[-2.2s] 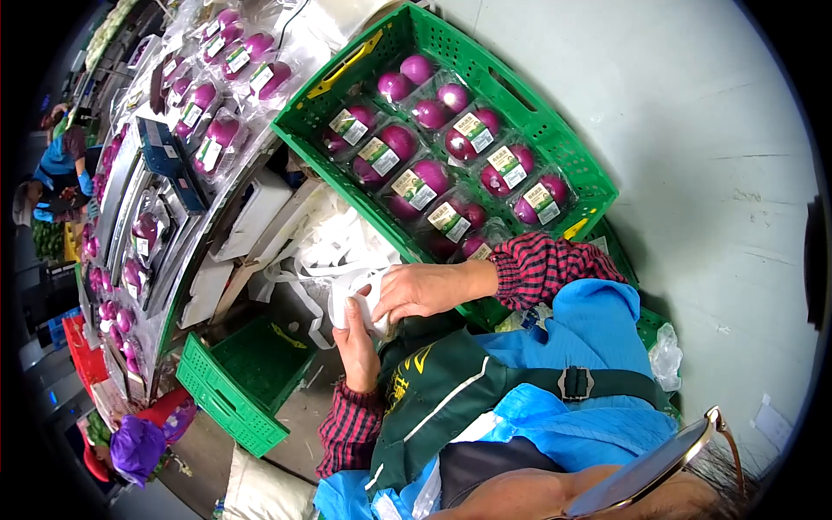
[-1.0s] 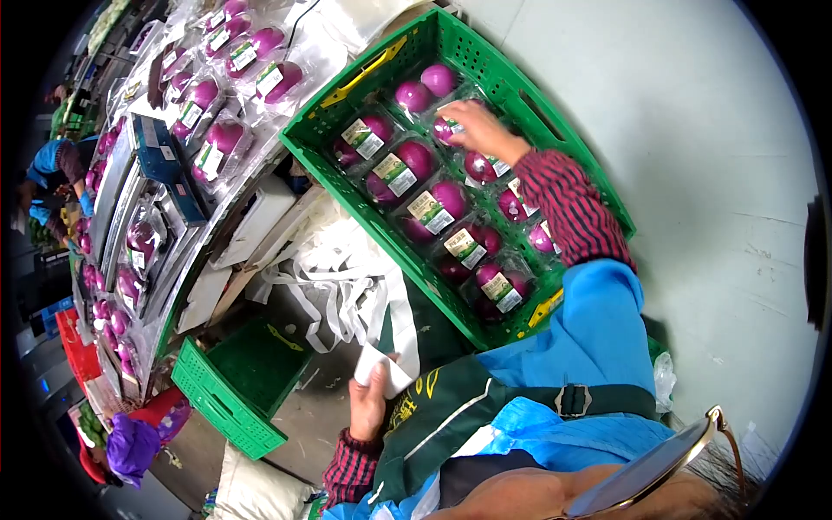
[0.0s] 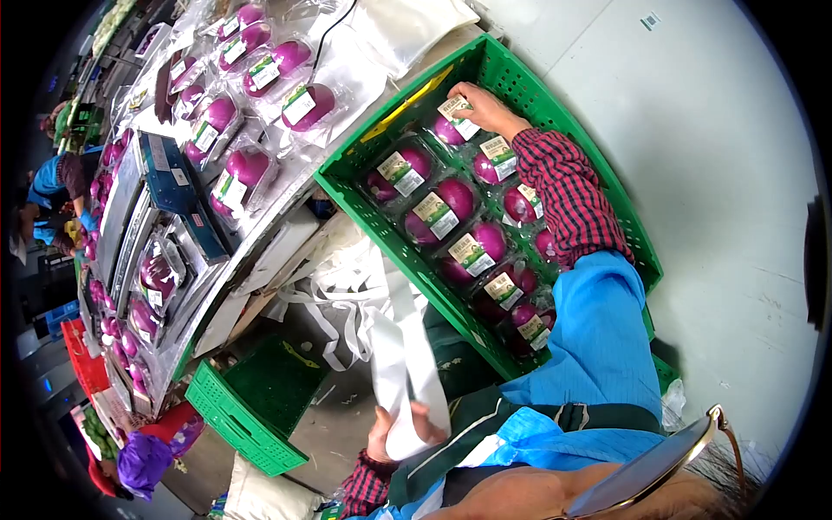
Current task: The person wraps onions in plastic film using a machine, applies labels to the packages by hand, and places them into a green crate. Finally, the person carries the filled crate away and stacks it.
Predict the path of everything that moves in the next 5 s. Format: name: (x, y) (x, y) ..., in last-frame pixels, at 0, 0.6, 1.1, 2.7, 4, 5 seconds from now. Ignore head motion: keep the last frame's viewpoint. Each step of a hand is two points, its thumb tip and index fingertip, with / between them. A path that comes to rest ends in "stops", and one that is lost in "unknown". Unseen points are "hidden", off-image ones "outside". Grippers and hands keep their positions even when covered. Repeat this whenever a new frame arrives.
long white strip of labels: (406, 390) (391, 337) (379, 293) (338, 209) stops
sheet of small green stickers: hidden hidden hidden (596, 342) (371, 461) (396, 393)
left hand: (361, 412)/(419, 409) (349, 330)/(368, 318) (293, 309)/(292, 295) (316, 258)/(318, 257) (361, 408)/(409, 376) (327, 353)/(350, 304)
right hand: (455, 113)/(452, 96) (398, 287)/(377, 274) (315, 305)/(307, 301) (574, 383)/(576, 387) outside/(348, 519) (502, 397)/(506, 384)

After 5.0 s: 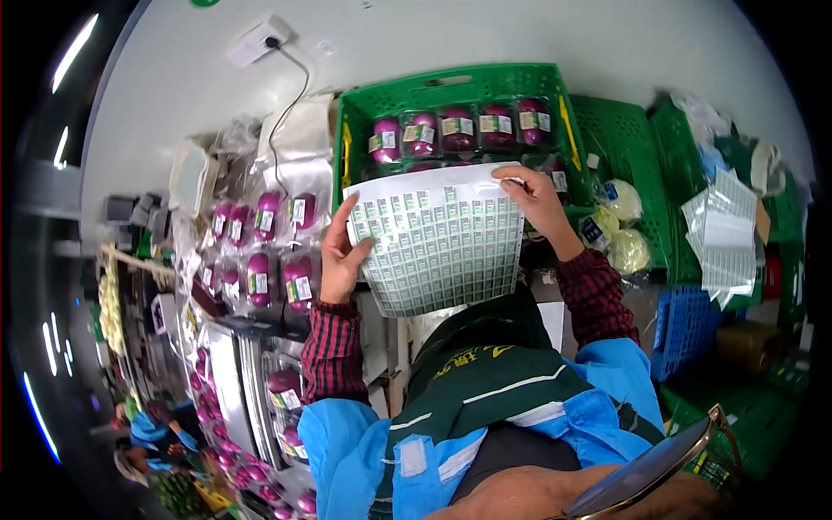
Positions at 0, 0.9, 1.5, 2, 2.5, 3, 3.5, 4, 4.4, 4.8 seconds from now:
sheet of small green stickers: (439, 240) (407, 252) (405, 255) (398, 264) (396, 273) (385, 269) (438, 257) (450, 258) (452, 250) (449, 244)
left hand: (372, 240)/(357, 200) (346, 270)/(344, 270) (365, 273)/(369, 276) (360, 280)/(363, 281) (369, 295)/(374, 294) (369, 283)/(373, 284) (395, 269)/(401, 270) (416, 275)/(425, 275) (421, 263)/(428, 264) (429, 252)/(436, 254)
right hand: (504, 186)/(496, 178) (429, 189)/(429, 186) (400, 212)/(390, 207) (389, 223)/(384, 223) (375, 197)/(374, 194) (391, 237)/(385, 239) (417, 190)/(412, 186) (423, 168)/(422, 159) (459, 188)/(461, 183) (449, 216)/(443, 217)

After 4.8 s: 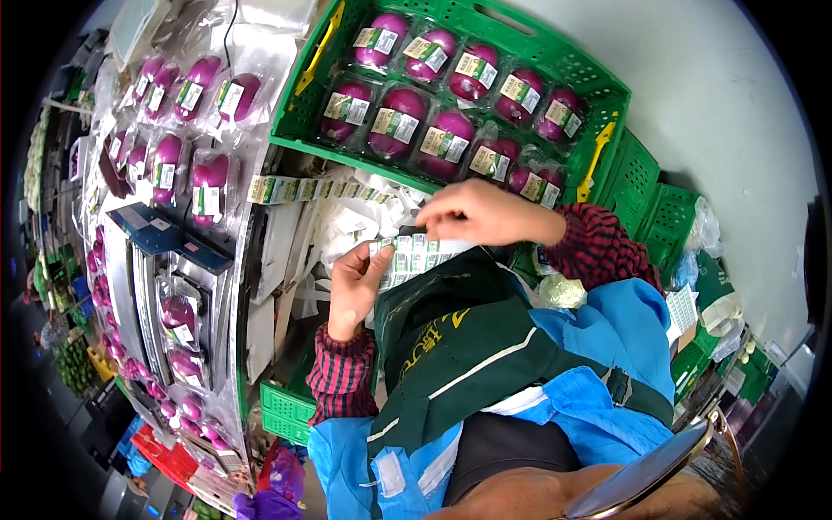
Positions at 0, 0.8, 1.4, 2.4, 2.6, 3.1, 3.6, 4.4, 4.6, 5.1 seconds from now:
sheet of small green stickers: (419, 256) (448, 260) (452, 261) (474, 231) (457, 207) (446, 207) (438, 195) (439, 224) (433, 223) (420, 228)
left hand: (389, 252)/(396, 253) (403, 252)/(410, 252) (401, 252)/(407, 253) (391, 191)/(399, 212) (354, 180)/(371, 188) (357, 201)/(343, 182) (352, 210)/(336, 185) (328, 200)/(328, 197) (333, 194)/(332, 193) (317, 209)/(317, 210)
right hand: (436, 227)/(426, 219) (504, 157)/(506, 139) (539, 189)/(543, 185) (560, 128)/(563, 119) (573, 114)/(576, 103) (535, 90)/(539, 90) (498, 120)/(497, 120) (489, 144)/(483, 136) (487, 144)/(481, 138) (482, 67)/(487, 52)

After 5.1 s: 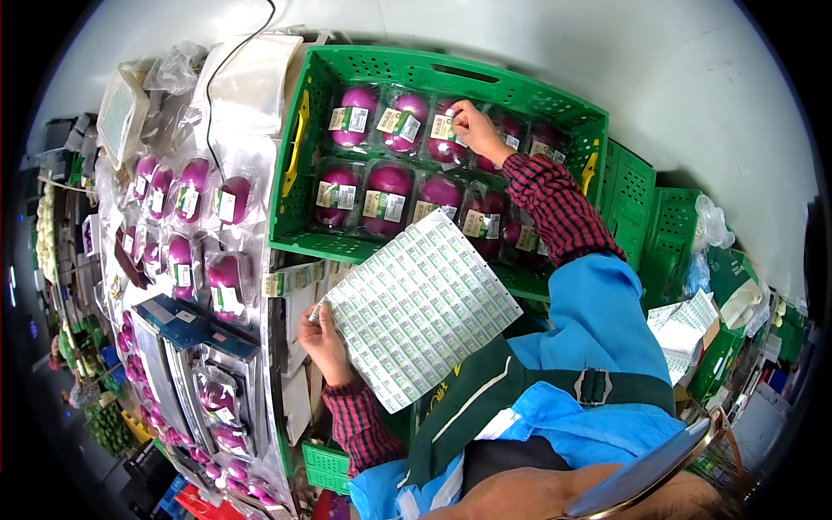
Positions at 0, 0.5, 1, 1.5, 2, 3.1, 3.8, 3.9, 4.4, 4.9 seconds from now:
sheet of small green stickers: (419, 309) (407, 307) (398, 313) (369, 286) (298, 310) (286, 367) (287, 364) (277, 365) (235, 359) (209, 361)
left hand: (323, 308)/(324, 307) (314, 316)/(315, 315) (302, 322)/(302, 319) (276, 296)/(280, 295) (234, 339)/(237, 338) (253, 386)/(255, 384) (255, 397)/(259, 394) (250, 399)/(252, 396) (217, 389)/(219, 388) (190, 373)/(193, 372)
right hand: (454, 127)/(456, 110) (398, 118)/(403, 115) (379, 228)/(374, 224) (347, 120)/(343, 107) (287, 119)/(291, 110) (245, 334)/(240, 330) (203, 294)/(191, 286) (185, 282)/(182, 273) (171, 272)/(172, 265) (178, 342)/(179, 336)

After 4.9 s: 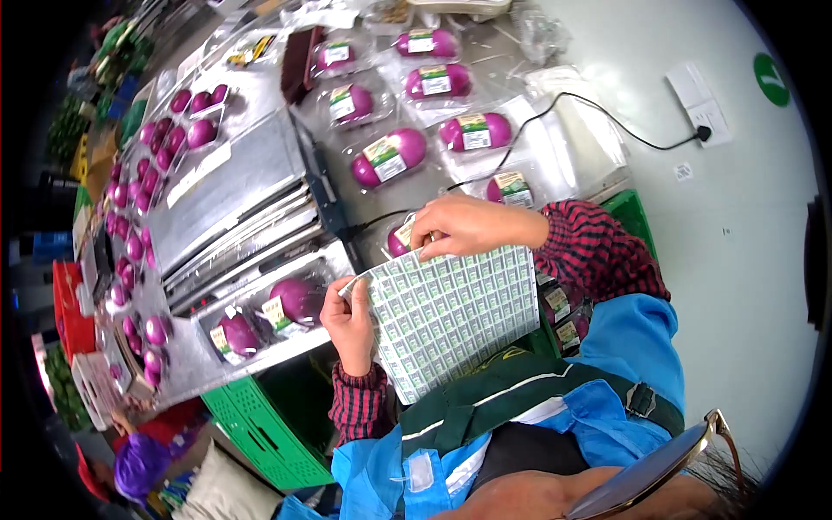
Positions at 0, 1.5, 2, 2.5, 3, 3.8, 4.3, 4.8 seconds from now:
sheet of small green stickers: (451, 316) (397, 236) (392, 245) (385, 255) (334, 234) (329, 218) (320, 192) (339, 199)
left hand: (361, 282)/(361, 281) (301, 238)/(306, 237) (306, 237)/(308, 237) (287, 245)/(294, 249) (247, 251)/(253, 252) (255, 207)/(262, 210) (244, 211)/(251, 214) (260, 206)/(267, 211)
right hand: (427, 261)/(422, 251) (445, 72)/(446, 76) (356, 157)/(347, 149) (349, 153)/(347, 151) (341, 92)/(345, 83) (287, 151)/(284, 146) (339, 40)/(354, 32) (423, 25)/(428, 31)

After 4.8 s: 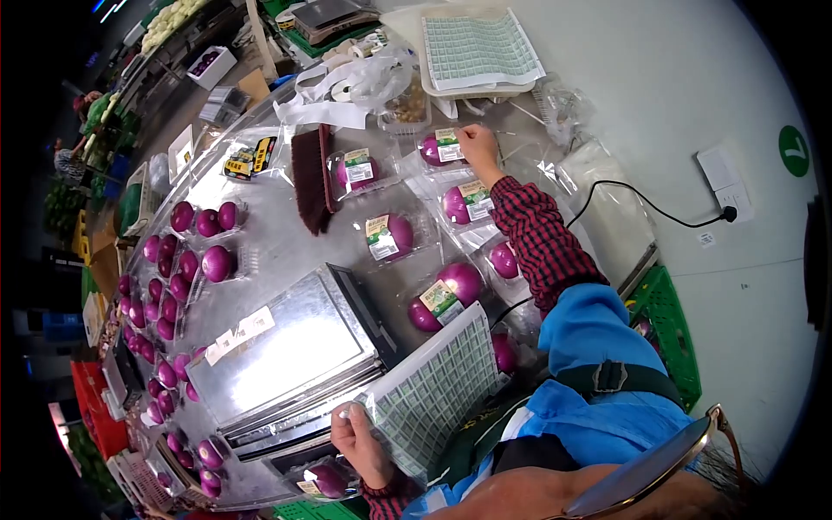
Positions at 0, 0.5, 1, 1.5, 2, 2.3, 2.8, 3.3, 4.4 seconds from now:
sheet of small green stickers: (432, 390) (450, 391) (469, 450) (476, 489) (399, 503) (387, 509) (350, 515) outside hidden
film-wrapped red onion pack: (322, 481) (322, 481) (322, 481) (322, 481) (322, 481) (322, 481) (322, 481) (322, 481) outside
left hand: (352, 409)/(360, 410) (365, 417)/(365, 410) (441, 512)/(446, 496) outside outside outside outside outside outside/(298, 519)
right hand: (452, 130)/(457, 134) (452, 140)/(462, 140) outside outside (381, 492)/(385, 483) (376, 495)/(382, 492) (319, 504)/(320, 502) outside (438, 479)/(439, 455)

